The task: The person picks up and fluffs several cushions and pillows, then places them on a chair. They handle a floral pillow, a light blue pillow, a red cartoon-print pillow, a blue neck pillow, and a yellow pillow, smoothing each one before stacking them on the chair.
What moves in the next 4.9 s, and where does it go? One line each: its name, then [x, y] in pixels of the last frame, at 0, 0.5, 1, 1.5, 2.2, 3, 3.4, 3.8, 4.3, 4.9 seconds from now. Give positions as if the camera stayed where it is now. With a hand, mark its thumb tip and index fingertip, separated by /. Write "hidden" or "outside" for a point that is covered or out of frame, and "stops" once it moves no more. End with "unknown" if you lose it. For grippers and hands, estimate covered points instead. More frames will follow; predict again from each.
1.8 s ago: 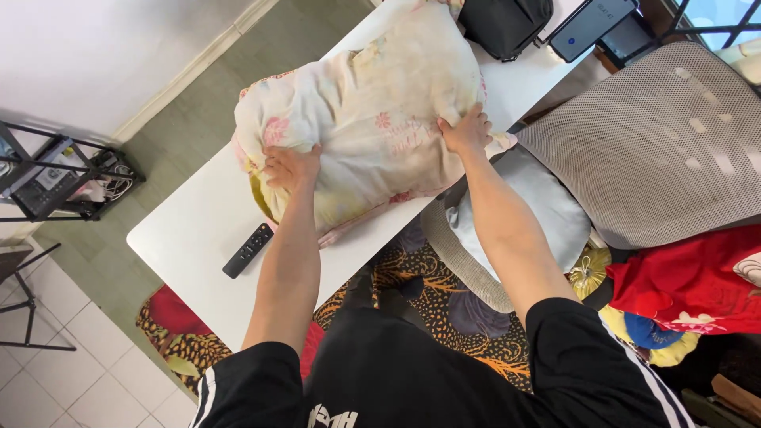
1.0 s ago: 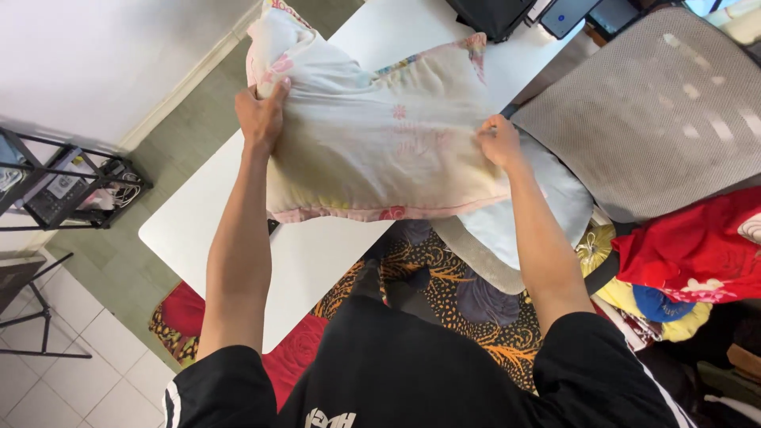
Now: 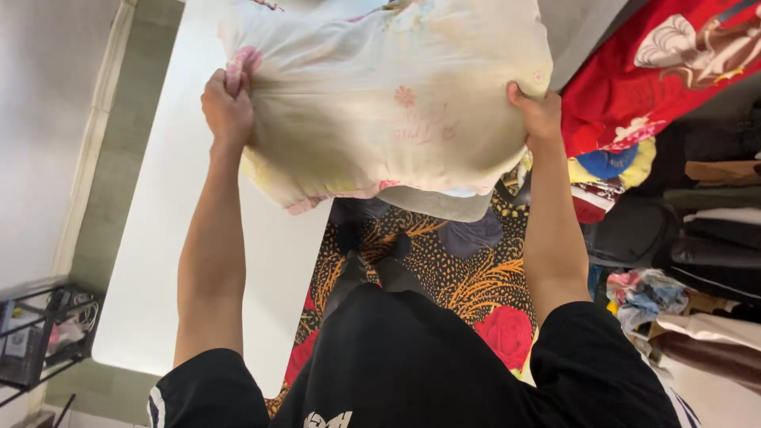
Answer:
cream floral pillow: [386, 97] [478, 130] [461, 114] [457, 117] [454, 119] [453, 120] [453, 127] stops
left hand: [243, 73]/[237, 88] [378, 55]/[353, 74] [377, 83]/[376, 85] [389, 103]/[376, 84] [431, 121]/[421, 86] [421, 116]/[400, 86] [410, 120]/[394, 99] [396, 150]/[370, 126] [415, 134]/[408, 106] [397, 176]/[423, 154]
right hand: [510, 86]/[513, 79] [580, 155]/[585, 150] [521, 148]/[548, 142] [519, 147]/[560, 121] [487, 126]/[509, 103] [509, 125]/[531, 103] [502, 146]/[526, 126] [492, 175]/[514, 163] [490, 165]/[510, 145] [469, 209]/[479, 172]

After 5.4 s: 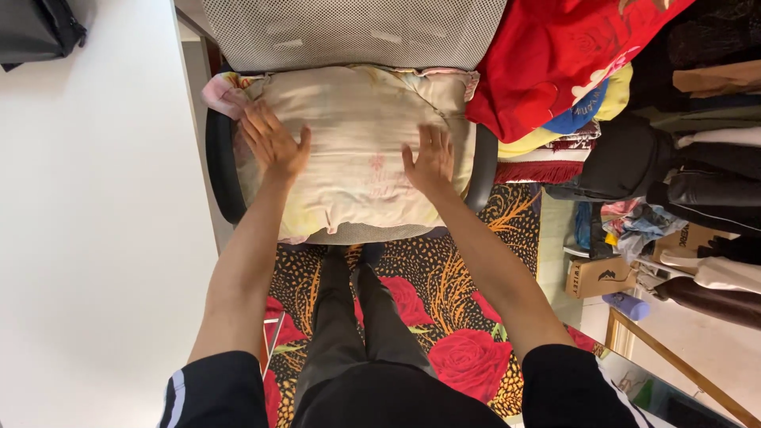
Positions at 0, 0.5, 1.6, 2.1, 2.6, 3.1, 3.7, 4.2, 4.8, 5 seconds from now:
cream floral pillow: [354, 149] [358, 153] [347, 149] [339, 153] [344, 153] [344, 163] stops
red cartoon-print pillow: [559, 53] [559, 53] [559, 53] [559, 53] [559, 53] [559, 53] outside outside outside [691, 22]
left hand: [308, 129]/[262, 102] [279, 105]/[236, 99] [335, 216]/[335, 178] [337, 194]/[324, 160] [321, 224]/[303, 210] [444, 108]/[413, 67] [590, 11]/outside outside outside [651, 11]/outside
right hand: [406, 149]/[424, 122] [423, 108]/[454, 77] [370, 197]/[391, 157] [368, 184]/[387, 150] [414, 194]/[435, 185] [475, 119]/[518, 84] outside outside outside outside

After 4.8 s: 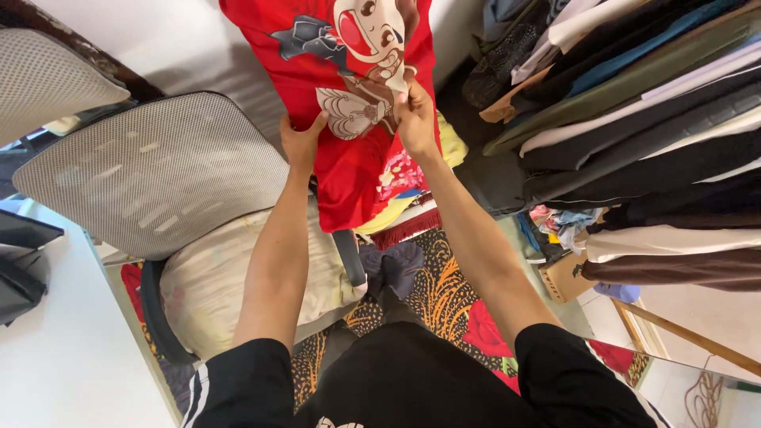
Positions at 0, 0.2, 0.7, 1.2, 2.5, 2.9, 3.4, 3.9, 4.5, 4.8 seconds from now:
red cartoon-print pillow: [351, 89] [375, 117] [412, 192] [421, 275] [396, 303] [372, 303] [358, 309] [289, 276] [249, 303] [249, 286]
left hand: [325, 115]/[299, 111] [344, 126]/[320, 126] [401, 191]/[386, 175] [423, 294]/[415, 279] [297, 225]/[341, 233] [374, 248]/[364, 243] [364, 305]/[358, 282] [221, 275]/[219, 260] [139, 302]/[132, 302] [138, 298]/[121, 292]
right hand: [398, 93]/[391, 97] [418, 107]/[417, 119] [486, 166]/[478, 166] [477, 236]/[465, 234] [386, 373]/[384, 370] [382, 372]/[376, 368] [444, 293]/[434, 277] [318, 291]/[321, 258] [208, 316]/[207, 279] [200, 318]/[205, 277]

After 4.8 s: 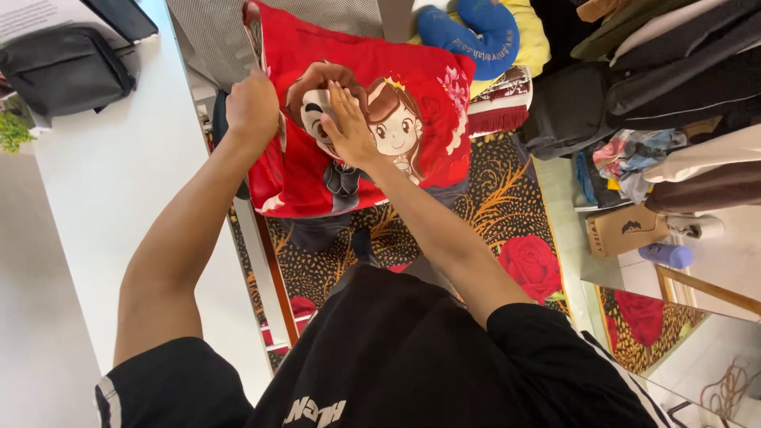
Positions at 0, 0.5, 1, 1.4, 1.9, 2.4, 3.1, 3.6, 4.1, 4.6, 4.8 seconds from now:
red cartoon-print pillow: [357, 119] [362, 122] [356, 120] [363, 123] [361, 111] [443, 116] [595, 169] [616, 190] [608, 189] [457, 151] [424, 139]
left hand: [270, 93]/[257, 82] [268, 86]/[253, 75] [263, 94]/[253, 79] [278, 94]/[271, 77] [279, 77]/[275, 68] [447, 70]/[456, 70] [665, 111]/[669, 114] [532, 178]/[536, 152] [450, 122]/[448, 136] [392, 107]/[392, 97] [377, 103]/[378, 88]
right hand: [324, 118]/[332, 83] [328, 101]/[343, 66] [364, 89]/[380, 56] [465, 126]/[481, 117] [431, 140]/[438, 148] [393, 201]/[468, 145] [658, 152]/[670, 151] [727, 192]/[719, 177] outside [584, 193]/[580, 193] [514, 183]/[514, 185]

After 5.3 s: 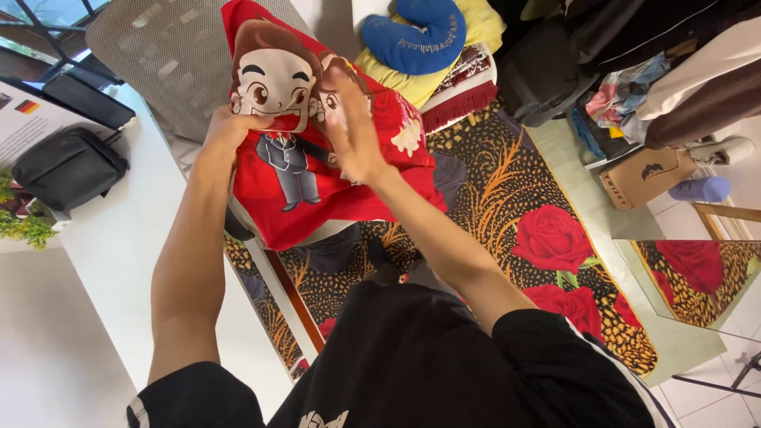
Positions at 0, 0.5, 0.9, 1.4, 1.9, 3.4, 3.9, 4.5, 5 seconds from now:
red cartoon-print pillow: [327, 137] [320, 138] [305, 147] [302, 167] [326, 168] [299, 164] [302, 170] [294, 175] [310, 174]
left hand: [269, 123]/[266, 106] [265, 127]/[264, 112] [241, 138]/[238, 124] [213, 172]/[211, 166] [250, 193]/[229, 196] [246, 190]/[216, 186] [299, 245]/[263, 210] [328, 216]/[310, 193] [377, 181]/[372, 168]
right hand: [338, 127]/[345, 91] [382, 113]/[396, 92] [400, 148]/[407, 148] [414, 142]/[405, 151] [420, 104]/[432, 115] [381, 110]/[404, 97] [396, 191]/[414, 158] [364, 181]/[363, 150] [424, 135]/[430, 130]

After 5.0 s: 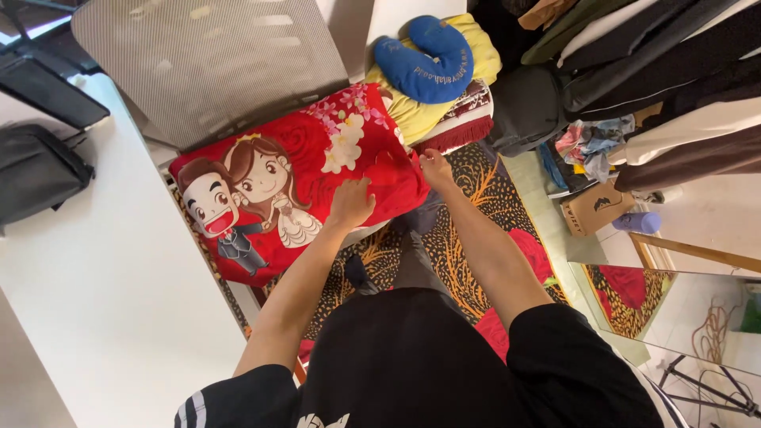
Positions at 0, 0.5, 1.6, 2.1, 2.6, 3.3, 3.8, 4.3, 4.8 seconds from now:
blue neck pillow: [428, 71] [428, 71] [482, 70] [496, 89] [507, 62] [482, 60] [453, 77] [439, 102] [418, 95]
left hand: [372, 195]/[368, 181] [413, 133]/[407, 126] [423, 73]/[431, 83] [508, 112]/[493, 92] [532, 62]/[522, 43] [485, 53]/[477, 38] [456, 55]/[447, 64] [433, 74]/[432, 82] [404, 63]/[402, 72]
right hand: [420, 151]/[424, 146] [439, 76]/[437, 94] [525, 78]/[529, 64] [540, 137]/[549, 130] [651, 117]/[667, 81] [527, 86]/[543, 38] [528, 67]/[550, 18] [562, 60]/[584, 15] [457, 132]/[490, 78]

